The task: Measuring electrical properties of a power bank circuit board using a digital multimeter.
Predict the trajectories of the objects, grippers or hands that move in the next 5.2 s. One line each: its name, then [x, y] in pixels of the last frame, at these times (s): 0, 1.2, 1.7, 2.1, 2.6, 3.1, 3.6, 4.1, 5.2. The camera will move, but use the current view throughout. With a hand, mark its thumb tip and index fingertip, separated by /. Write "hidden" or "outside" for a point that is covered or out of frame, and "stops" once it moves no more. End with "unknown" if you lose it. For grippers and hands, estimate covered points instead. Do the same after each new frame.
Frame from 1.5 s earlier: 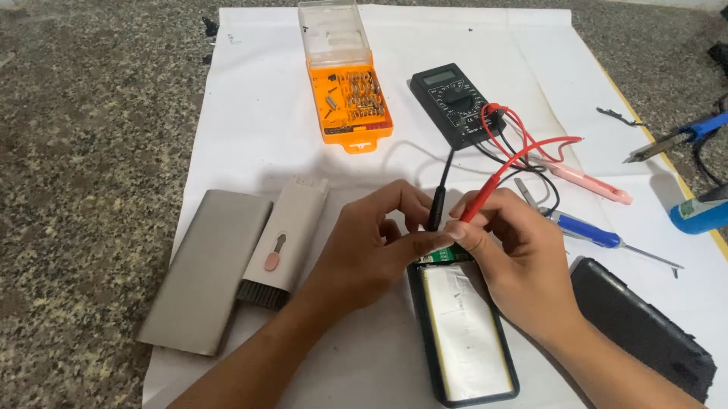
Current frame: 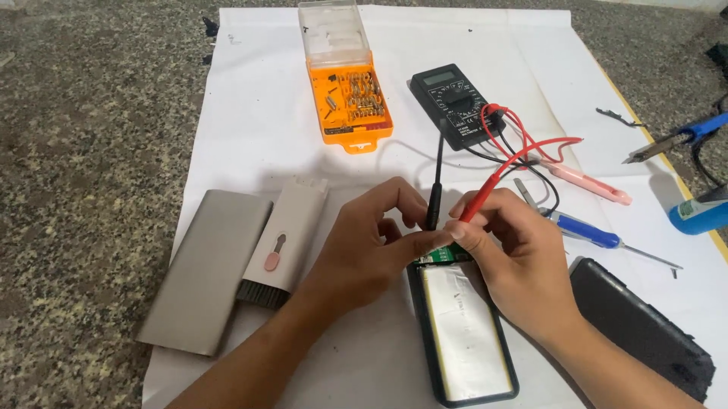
left hand: [446, 236]/[416, 230] [446, 240]/[414, 233] [448, 238]/[427, 232] [445, 237]/[433, 230] [444, 239]/[437, 229] [446, 239]/[436, 230] [445, 242]/[431, 232] [444, 244]/[419, 234] [444, 238]/[430, 235]

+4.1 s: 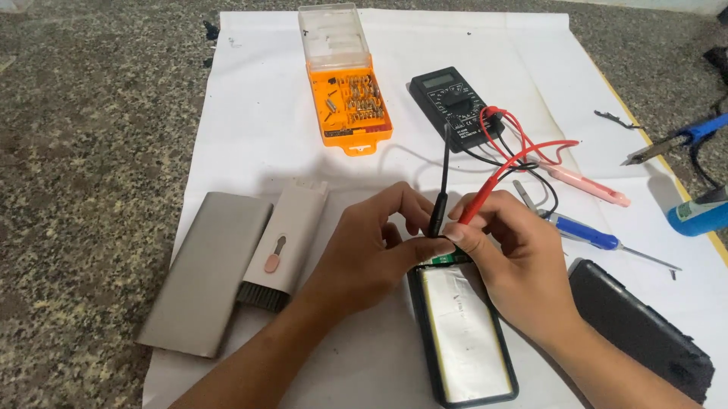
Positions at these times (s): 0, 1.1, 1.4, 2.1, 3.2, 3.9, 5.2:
black multimeter probe: [437, 217] [439, 213] [439, 211] [440, 209] [424, 195] [427, 197] [429, 206]
left hand: [444, 246]/[419, 236] [444, 240]/[429, 237] [439, 237]/[422, 237] [447, 234]/[422, 238] [431, 211]/[439, 207] [434, 216]/[440, 211] [445, 225]/[439, 219]

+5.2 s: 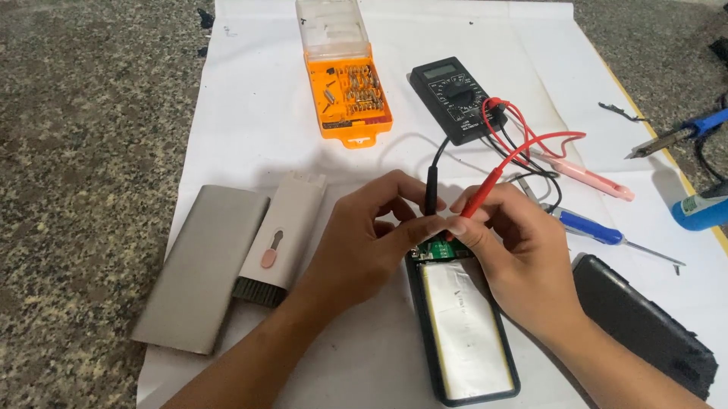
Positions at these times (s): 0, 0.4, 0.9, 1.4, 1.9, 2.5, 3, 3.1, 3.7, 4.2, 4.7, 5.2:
left hand: [446, 219]/[440, 213] [452, 223]/[404, 224] [451, 223]/[407, 226] [448, 223]/[417, 223] [448, 225]/[410, 225] [449, 231]/[410, 227] [449, 230]/[412, 226] [448, 231]/[411, 226] [447, 232]/[405, 229] [445, 233]/[420, 230] [447, 228]/[434, 224] [443, 221]/[447, 195]

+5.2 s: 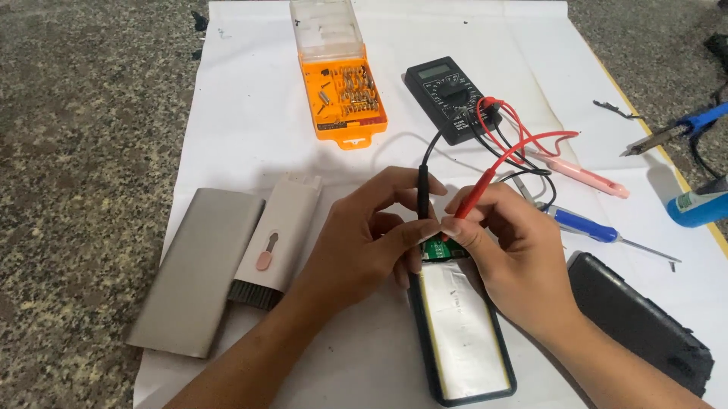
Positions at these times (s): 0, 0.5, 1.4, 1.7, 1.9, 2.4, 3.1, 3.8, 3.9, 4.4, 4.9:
left hand: [438, 221]/[442, 195] [449, 223]/[447, 217] [418, 200]/[429, 205] [417, 197]/[426, 207] [415, 197]/[425, 209] [414, 200]/[425, 213] [423, 207]/[430, 218] [430, 212]/[431, 212] [436, 214]/[428, 216] [429, 213]/[432, 211] [442, 219]/[436, 218]

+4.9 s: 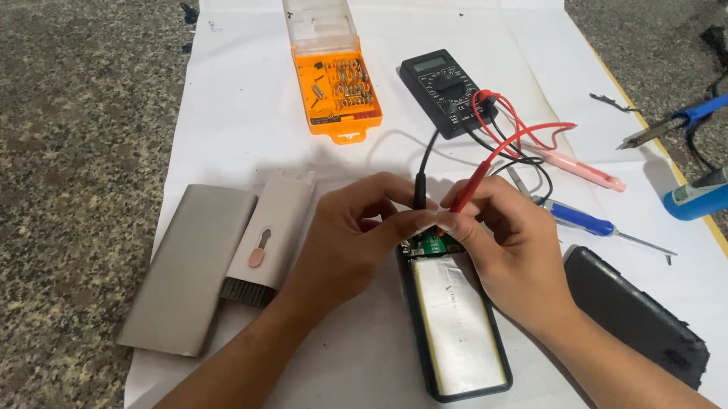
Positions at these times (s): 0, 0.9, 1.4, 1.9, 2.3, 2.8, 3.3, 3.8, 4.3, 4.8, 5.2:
left hand: [439, 216]/[432, 215] [442, 219]/[403, 227] [443, 222]/[401, 226] [442, 223]/[403, 227] [427, 219]/[431, 217] [430, 222]/[431, 221] [432, 228]/[413, 226] [438, 226]/[406, 229] [444, 231]/[411, 233] stops

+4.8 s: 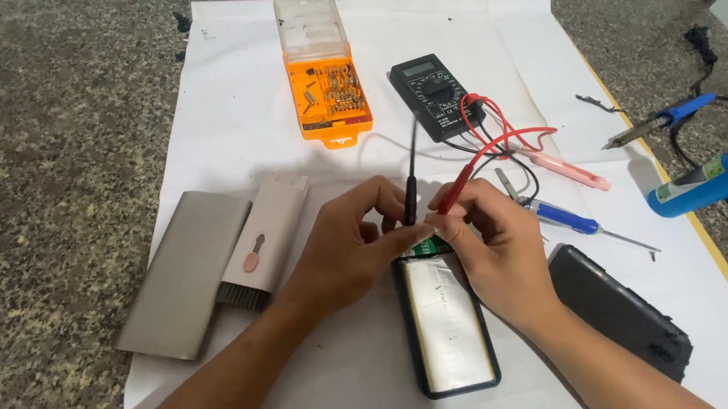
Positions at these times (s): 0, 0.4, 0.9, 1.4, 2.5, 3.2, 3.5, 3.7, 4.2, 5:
black multimeter probe: [411, 207] [411, 208] [412, 210] [410, 207] [366, 182] [377, 187] [377, 186] [378, 187] [382, 197] [398, 196]
left hand: [428, 230]/[393, 231] [426, 232]/[396, 231] [422, 233]/[407, 234] [419, 234]/[393, 233] [382, 174]/[381, 198] [393, 186]/[387, 204] [394, 185]/[389, 203] [395, 187]/[390, 204] [392, 202]/[394, 211] [406, 204]/[425, 172]
right hand: [435, 215]/[441, 221] [435, 216]/[443, 225] [435, 216]/[440, 222] [436, 215]/[447, 227] [432, 214]/[441, 210] [432, 216]/[439, 214] [432, 214]/[436, 211] [429, 213]/[434, 217] [418, 211]/[422, 213] [426, 218]/[427, 214]

